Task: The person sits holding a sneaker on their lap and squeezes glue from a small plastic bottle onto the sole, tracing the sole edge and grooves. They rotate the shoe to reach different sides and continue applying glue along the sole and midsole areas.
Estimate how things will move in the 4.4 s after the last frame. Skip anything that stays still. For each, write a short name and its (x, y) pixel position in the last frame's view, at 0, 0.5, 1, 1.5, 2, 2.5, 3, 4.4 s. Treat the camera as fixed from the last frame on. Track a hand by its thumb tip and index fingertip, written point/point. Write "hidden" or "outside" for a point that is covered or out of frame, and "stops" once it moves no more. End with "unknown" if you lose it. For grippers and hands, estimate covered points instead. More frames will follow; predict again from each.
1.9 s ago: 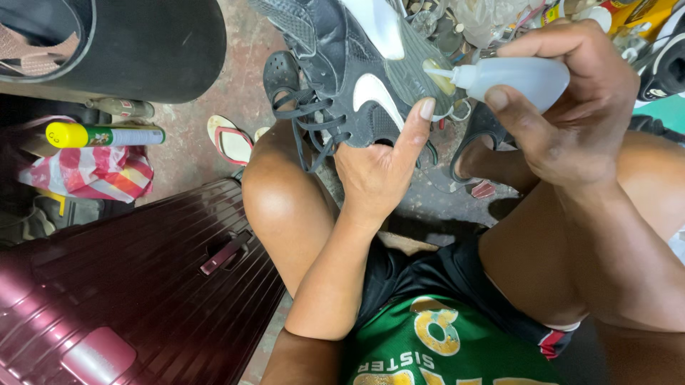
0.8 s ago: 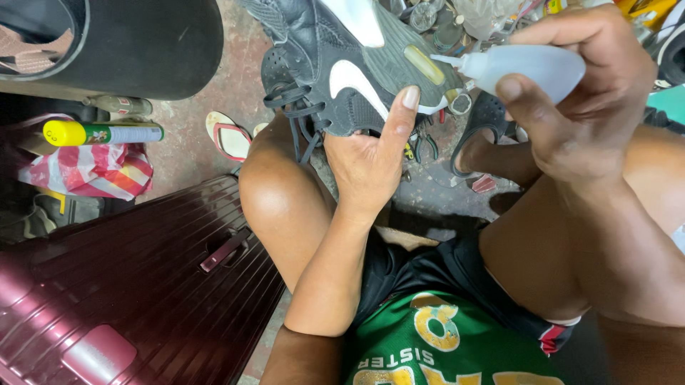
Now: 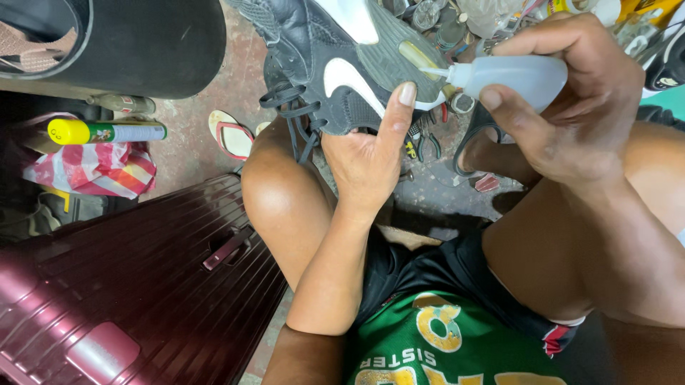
black and gray sneaker: (334, 49) (332, 50) (351, 46) (373, 28) (374, 31) (377, 28) (388, 22) (400, 36)
small translucent glue bottle: (508, 80) (507, 81) (539, 43) (514, 53) (515, 51) (513, 52) (503, 74) (505, 77)
left hand: (409, 89)/(391, 75) (405, 91)/(390, 77) (391, 86)/(387, 70) (426, 96)/(416, 75) (434, 103)/(430, 75) (438, 103)/(430, 78) (418, 78)/(412, 52) (420, 76)/(414, 79)
right hand: (488, 90)/(515, 57) (486, 91)/(515, 62) (520, 53)/(532, 30) (520, 52)/(490, 36) (480, 87)/(485, 31) (483, 89)/(470, 23) (464, 109)/(466, 38) (461, 85)/(477, 67)

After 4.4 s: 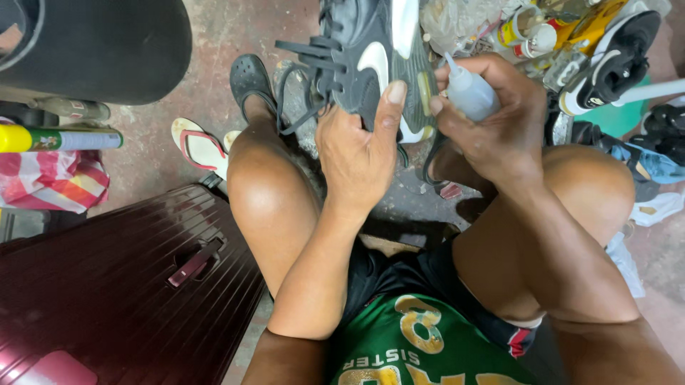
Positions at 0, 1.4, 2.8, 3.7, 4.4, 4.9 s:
black and gray sneaker: (377, 51) (368, 60) (406, 71) (426, 84) stops
small translucent glue bottle: (471, 92) (460, 83) (554, 73) (539, 79) (559, 66) (545, 71)
left hand: (398, 88)/(391, 91) (373, 95)/(366, 97) (385, 144)/(378, 104) (399, 157)/(395, 113) (402, 153)/(395, 123) (398, 155)/(394, 121)
right hand: (432, 99)/(446, 83) (454, 91)/(455, 68) (554, 84)/(581, 41) (525, 86)/(560, 47) (561, 74)/(575, 43) (546, 72)/(563, 47)

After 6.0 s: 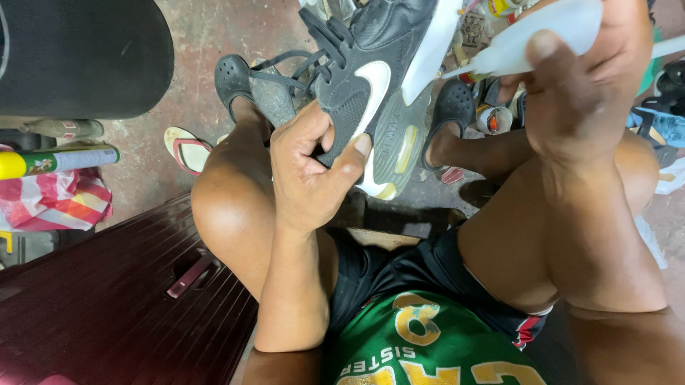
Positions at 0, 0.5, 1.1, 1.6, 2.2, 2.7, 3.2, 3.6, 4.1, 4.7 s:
black and gray sneaker: (387, 73) (393, 46) (410, 50) (401, 51) (409, 58) (410, 51) (405, 54) (405, 53) (391, 52) (393, 47)
small translucent glue bottle: (537, 37) (491, 52) (499, 50) (497, 49) (495, 46) (494, 48) (492, 51) (487, 49) (511, 62) (498, 53)
left hand: (362, 145)/(358, 113) (374, 130)/(372, 91) (387, 142)/(383, 87) (381, 133)/(378, 93) (401, 142)/(393, 95) (403, 135)/(393, 92) (390, 137)/(383, 94) (387, 137)/(383, 96) (344, 112)/(358, 67) (370, 124)/(366, 83)
right hand: (542, 42)/(552, 15) (466, 49)/(467, 31) (467, 66)/(470, 39) (460, 60)/(467, 48) (455, 82)/(471, 49) (449, 80)/(468, 44) (461, 60)/(466, 49) (451, 61)/(460, 49) (473, 66)/(453, 37) (477, 51)/(459, 49)

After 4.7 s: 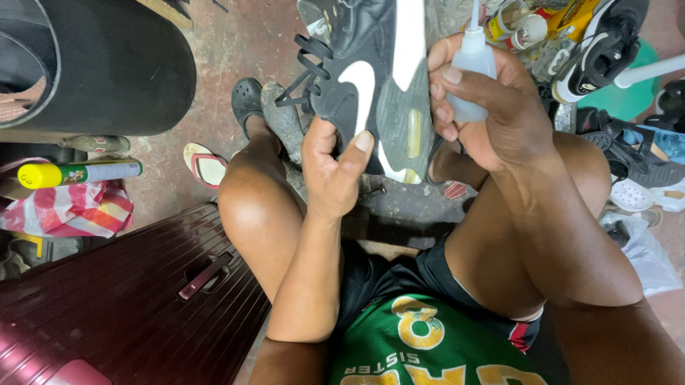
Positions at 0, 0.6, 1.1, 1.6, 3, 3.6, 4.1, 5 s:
black and gray sneaker: (381, 71) (355, 63) (362, 69) (333, 70) (320, 96) (315, 103) stops
small translucent glue bottle: (471, 75) (454, 89) (449, 85) (434, 109) (453, 122) (431, 134) stops
left hand: (363, 138)/(360, 102) (361, 129)/(346, 99) (377, 135)/(363, 105) (338, 107)/(328, 92) (331, 117)/(319, 116) (330, 121)/(310, 120) (332, 120)/(311, 118) (319, 112)/(308, 113)
right hand: (452, 74)/(438, 72) (409, 115)/(417, 69) (410, 106)/(419, 71) (396, 125)/(402, 85) (438, 133)/(453, 102) (425, 147)/(426, 120) stops

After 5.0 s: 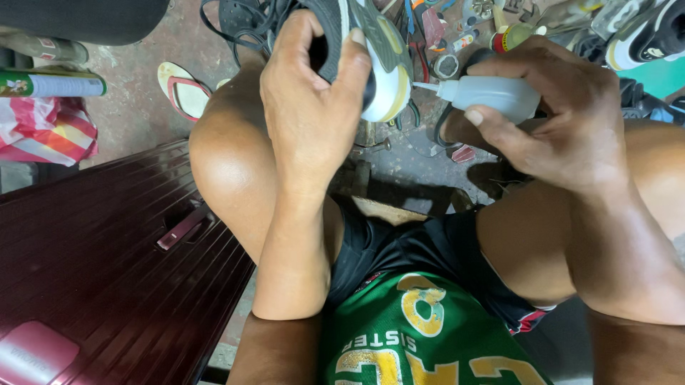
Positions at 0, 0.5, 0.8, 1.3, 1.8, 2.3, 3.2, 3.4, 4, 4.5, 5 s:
black and gray sneaker: (345, 24) (377, 4) outside outside (407, 0) outside outside outside (386, 123) (366, 83) (357, 94)
small translucent glue bottle: (490, 96) (518, 54) (506, 51) (515, 40) (522, 46) (598, 6) (537, 17) (548, 15) (604, 37) (641, 37) (667, 38)
left hand: (353, 38)/(335, 38) (379, 40)/(370, 37) (410, 36)/(389, 33) (399, 40)/(386, 0) (391, 29)/(393, 10) (373, 33)/outside (392, 79)/(361, 22) (384, 92)/(381, 56) (324, 64)/(379, 41) (300, 25)/(363, 14) (283, 47)/(343, 41)
right hand: (472, 109)/(490, 77) (487, 65)/(499, 38) (472, 64)/(481, 44) (468, 70)/(483, 47) (470, 82)/(483, 56) (539, 24)/(553, 4) (532, 5)/(509, 12) (515, 22)/(523, 6) (534, 67)/(569, 44) (663, 42)/outside (676, 59)/(669, 14)

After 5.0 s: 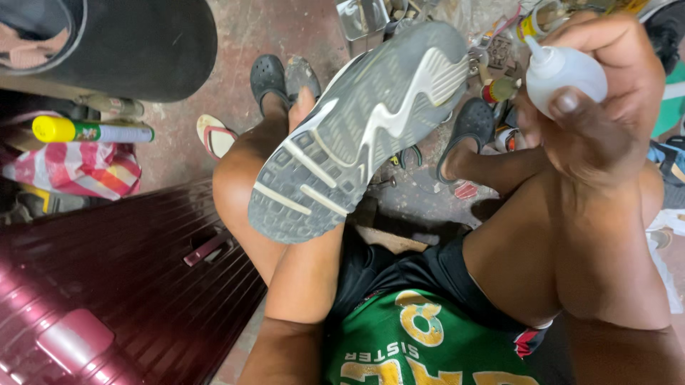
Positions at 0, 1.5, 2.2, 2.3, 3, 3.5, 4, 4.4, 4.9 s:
black and gray sneaker: (355, 130) (375, 143) (372, 143) (376, 144) (372, 141) (373, 140) (357, 116) (395, 114) (412, 111)
small translucent glue bottle: (563, 78) (500, 94) (494, 96) (497, 98) (497, 91) (520, 72) (497, 85) (480, 81) (488, 69)
left hand: (298, 96)/(344, 91) (348, 81)/(397, 80) (347, 80)/(404, 87) (352, 84)/(406, 91) (344, 77)/(402, 87) (351, 81)/(401, 79) (334, 77)/(396, 79) (335, 78)/(411, 79) (371, 91)/(402, 70)
right hand: (567, 90)/(565, 63) (488, 102)/(502, 54) (482, 105)/(491, 83) (482, 107)/(489, 95) (479, 104)/(489, 95) (516, 80)/(512, 98) (467, 96)/(481, 78) (442, 82)/(461, 84) (442, 83)/(467, 73)

